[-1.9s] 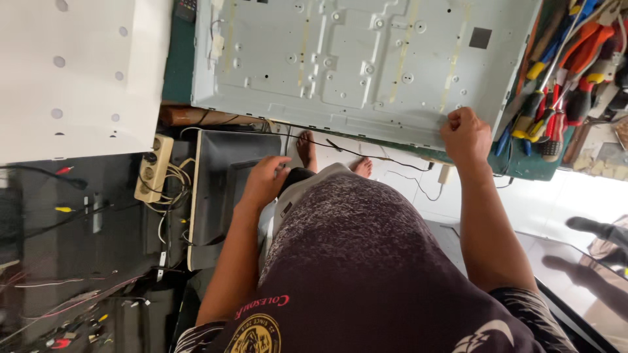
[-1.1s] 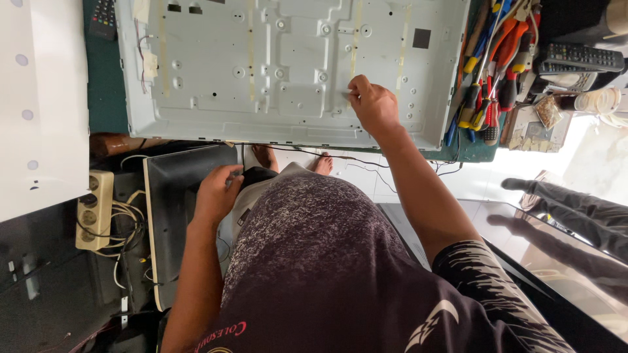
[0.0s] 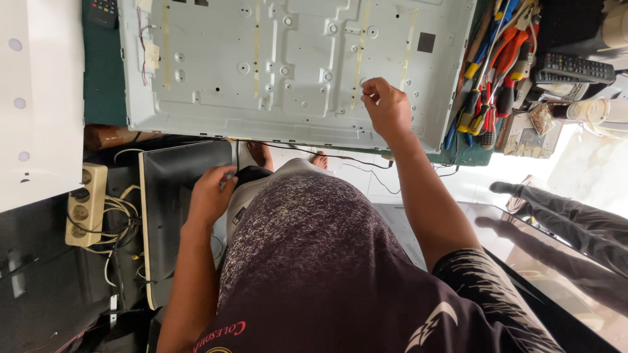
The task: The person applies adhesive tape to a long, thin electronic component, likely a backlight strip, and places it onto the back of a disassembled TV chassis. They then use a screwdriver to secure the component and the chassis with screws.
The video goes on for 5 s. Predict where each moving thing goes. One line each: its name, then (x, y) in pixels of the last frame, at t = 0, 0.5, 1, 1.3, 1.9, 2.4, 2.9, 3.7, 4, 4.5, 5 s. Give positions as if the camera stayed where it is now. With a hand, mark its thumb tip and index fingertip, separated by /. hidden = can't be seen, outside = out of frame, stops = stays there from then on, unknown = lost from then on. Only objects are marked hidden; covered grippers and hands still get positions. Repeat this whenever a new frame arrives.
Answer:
left hand: (235, 178)/(235, 167) (233, 182)/(232, 171) (233, 180)/(233, 169) (234, 181)/(234, 170) (234, 182)/(235, 172) (233, 182)/(233, 172) (233, 183)/(234, 173) (232, 185)/(233, 175) (232, 186)/(233, 175) (222, 129)/(221, 122) (171, 20)/(168, 6)
right hand: (366, 100)/(366, 89) (363, 85)/(361, 76) (365, 85)/(361, 81) (361, 79)/(360, 82) (362, 76)/(365, 82) (363, 74)/(365, 76) (357, 78)/(355, 79) (362, 73)/(361, 79) (360, 72)/(360, 75) (358, 75)/(363, 70) (361, 75)/(365, 74)

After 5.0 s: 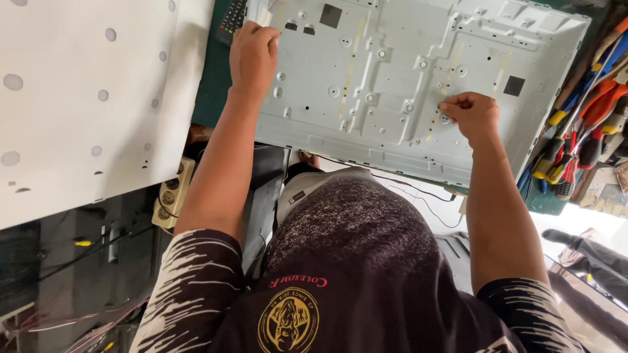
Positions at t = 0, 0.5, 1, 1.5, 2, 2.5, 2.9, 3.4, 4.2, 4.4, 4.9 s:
left hand: (276, 40)/(277, 28) (275, 34)/(273, 33) (261, 91)/(259, 93) (269, 87)/(262, 93) (269, 91)/(262, 97) (343, 96)/(344, 96) (344, 96)/(342, 97) (343, 94)/(339, 91) (244, 90)/(239, 81) (241, 100)/(225, 93) (228, 93)/(222, 92)
right hand: (442, 106)/(447, 106) (465, 127)/(466, 125) (450, 167)/(451, 167) (444, 179)/(445, 177) (442, 186)/(443, 183) (445, 190)/(446, 188) (445, 204)/(447, 203) (443, 199)/(445, 197) (517, 177)/(520, 174) (537, 159)/(550, 154) (532, 134)/(524, 135)

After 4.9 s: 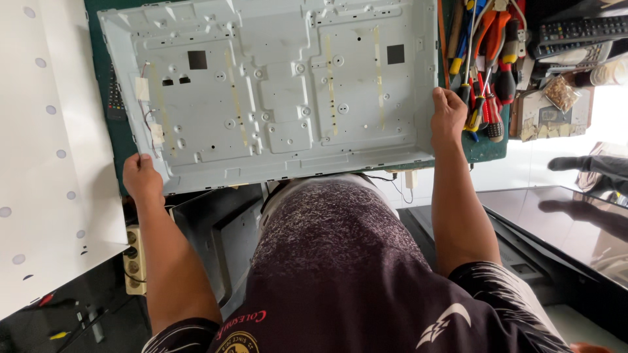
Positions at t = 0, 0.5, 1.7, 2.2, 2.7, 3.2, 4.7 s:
left hand: (143, 156)/(141, 156) (143, 154)/(137, 150) (274, 172)/(278, 167) (336, 145)/(336, 141) (338, 144)/(331, 146) (330, 128)/(325, 128) (332, 125)/(323, 126)
right hand: (438, 88)/(433, 91) (385, 122)/(384, 122) (379, 117)/(381, 117) (393, 123)/(383, 114) (347, 146)/(351, 145) (385, 109)/(388, 110) (380, 110)/(388, 107)

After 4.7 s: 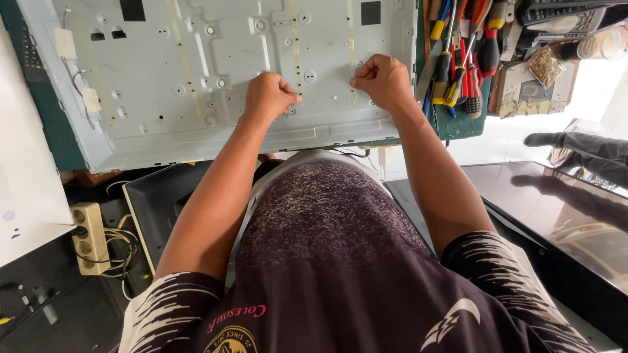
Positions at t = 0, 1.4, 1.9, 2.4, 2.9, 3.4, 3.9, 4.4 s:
left hand: (300, 99)/(290, 100) (264, 97)/(258, 97) (292, 58)/(289, 63) (292, 67)/(290, 68) (240, 136)/(239, 124) (209, 179)/(211, 169) (218, 182)/(218, 174) (213, 181)/(213, 173)
right hand: (353, 83)/(361, 80) (367, 118)/(372, 116) (375, 122)/(376, 121) (352, 99)/(356, 94) (305, 36)/(306, 43) (300, 33)/(301, 36) (303, 37)/(310, 49) (303, 43)/(297, 37)

